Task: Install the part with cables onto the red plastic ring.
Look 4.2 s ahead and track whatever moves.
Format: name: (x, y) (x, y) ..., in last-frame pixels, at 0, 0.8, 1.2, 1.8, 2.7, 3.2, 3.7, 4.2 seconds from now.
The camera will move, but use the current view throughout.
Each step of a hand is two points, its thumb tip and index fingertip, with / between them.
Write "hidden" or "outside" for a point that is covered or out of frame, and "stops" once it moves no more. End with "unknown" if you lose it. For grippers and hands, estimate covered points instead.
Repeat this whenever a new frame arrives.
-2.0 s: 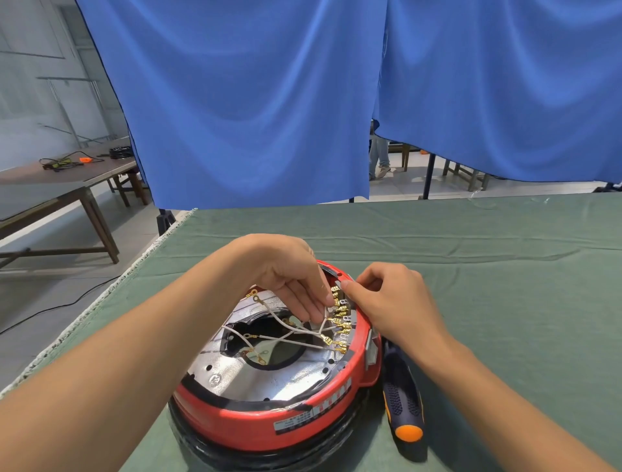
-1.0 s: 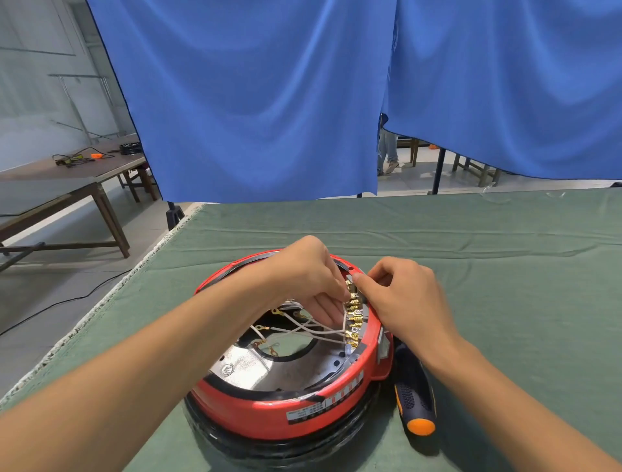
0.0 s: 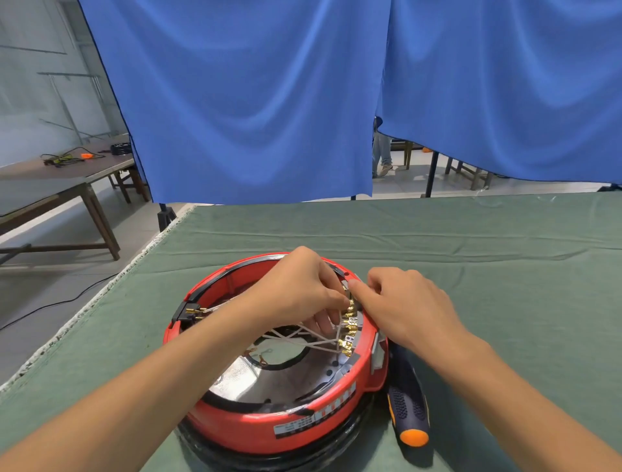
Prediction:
red plastic ring housing with metal plate and black base: (276, 362) (270, 347) (272, 345) (272, 335) stops
white cables with brass terminals: (313, 337) (313, 315) (327, 317) (237, 289) (321, 309) (321, 312) stops
left hand: (343, 298)/(341, 309) (314, 276)/(320, 287) (341, 297)/(344, 302) (334, 289)/(340, 289) (327, 289)/(334, 291) (328, 288)/(334, 295) (328, 287)/(332, 292) (325, 281)/(330, 297)
right hand: (348, 271)/(381, 297) (337, 261)/(347, 273) (345, 282)/(378, 305) (342, 273)/(369, 294) (343, 270)/(368, 292) (342, 269)/(368, 292) (343, 270)/(368, 291) (342, 263)/(367, 294)

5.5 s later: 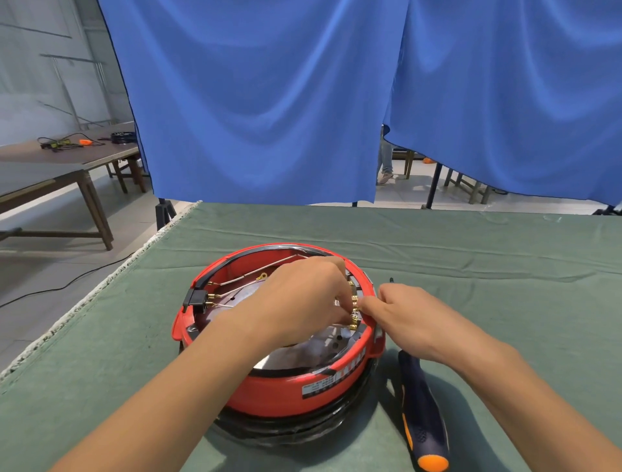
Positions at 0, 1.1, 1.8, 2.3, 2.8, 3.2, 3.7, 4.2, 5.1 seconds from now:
red plastic ring housing with metal plate and black base: (278, 339) (282, 336) (282, 336) (282, 335) (281, 336) (283, 336) (289, 333) (319, 323) (324, 333)
white cables with brass terminals: (243, 286) (336, 320) (338, 320) (245, 289) (253, 290) (253, 285) (336, 299) (339, 290) (340, 298)
left hand: (357, 315)/(357, 311) (349, 302)/(352, 303) (351, 300)/(350, 301) (353, 295)/(346, 300) (345, 299)/(346, 308) (353, 298)/(350, 298) (342, 289)/(337, 299) (290, 250)/(282, 262) (303, 275)/(298, 287)
right hand: (360, 294)/(385, 318) (364, 302)/(386, 325) (366, 304)/(385, 320) (363, 297)/(390, 315) (361, 291)/(389, 313) (355, 291)/(398, 329) (364, 285)/(390, 308) (388, 278)/(411, 292) (393, 292)/(423, 286)

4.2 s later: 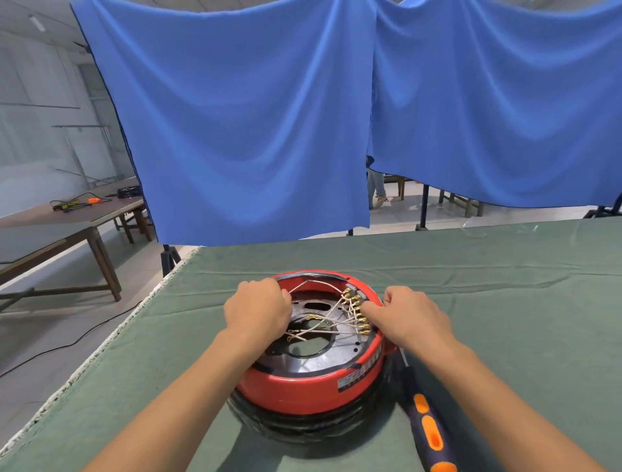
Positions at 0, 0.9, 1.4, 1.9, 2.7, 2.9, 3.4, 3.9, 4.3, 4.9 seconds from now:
red plastic ring housing with metal plate and black base: (309, 350) (314, 358) stops
white cables with brass terminals: (326, 317) (326, 325) (328, 316) (313, 321) (317, 319) (311, 319) (304, 324) (304, 333) (294, 326) (285, 342)
left hand: (278, 285)/(272, 297) (291, 307)/(287, 319) (290, 269)/(296, 263) (281, 287)/(286, 280) (303, 289)/(310, 296) (307, 289)/(306, 309) (281, 260)/(280, 279) (319, 290)/(311, 305) (287, 290)/(283, 303) (255, 314)/(251, 318)
right hand: (366, 302)/(388, 313) (372, 314)/(396, 306) (353, 293)/(359, 289) (337, 306)/(335, 307) (335, 303)/(328, 302) (323, 313)/(295, 300) (312, 299)/(302, 301) (305, 309)/(294, 311) (283, 303)/(278, 303) (251, 327)/(253, 329)

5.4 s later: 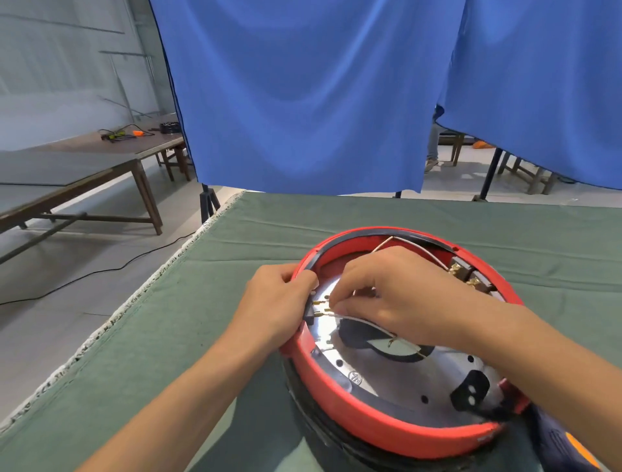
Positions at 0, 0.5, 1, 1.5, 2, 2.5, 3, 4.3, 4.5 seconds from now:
red plastic ring housing with metal plate and black base: (400, 346) (443, 341) (446, 342) (443, 345) (436, 346) (432, 348) (439, 349) stops
white cables with brass terminals: (369, 323) (420, 276) (422, 262) (418, 261) (415, 264) (406, 266) (409, 310) stops
left hand: (308, 279)/(312, 299) (341, 264)/(362, 248) (342, 258)/(360, 229) (339, 257)/(361, 244) (344, 245)/(360, 220) (340, 246)/(353, 222) (344, 247)/(353, 218) stops
right hand: (331, 303)/(323, 309) (348, 305)/(337, 304) (355, 306)/(343, 303) (349, 306)/(341, 304) (349, 297)/(344, 294) (368, 311)/(354, 303) (377, 293)/(373, 293) (372, 288)/(361, 286) (371, 289)/(362, 286)

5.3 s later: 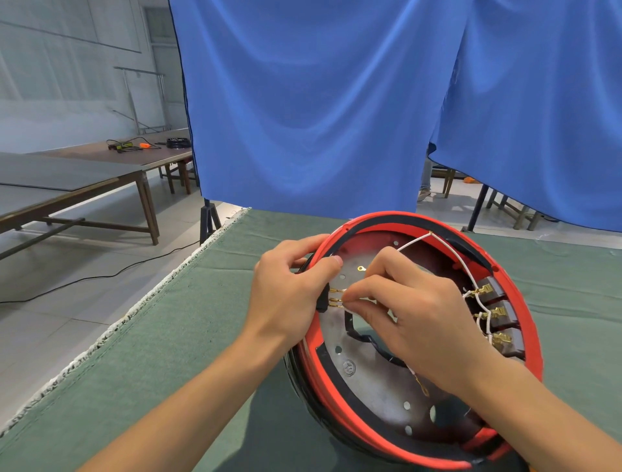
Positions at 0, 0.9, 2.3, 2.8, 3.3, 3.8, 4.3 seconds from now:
red plastic ring housing with metal plate and black base: (416, 339) (413, 338) (400, 316) (403, 318) (348, 304) (373, 307) (379, 301)
white cables with brass terminals: (393, 311) (395, 268) (381, 307) (378, 310) (348, 285) (380, 283) (384, 272)
left hand: (340, 259)/(350, 236) (336, 264)/(342, 248) (318, 256)/(316, 241) (314, 260)/(318, 250) (274, 271)/(275, 276) (298, 276)/(295, 282) (334, 310)/(322, 264)
right hand: (348, 293)/(349, 296) (355, 285)/(352, 308) (315, 301)/(327, 313) (313, 301)/(318, 309) (380, 273)/(382, 280) (418, 352)/(418, 331) (440, 326)/(425, 310)

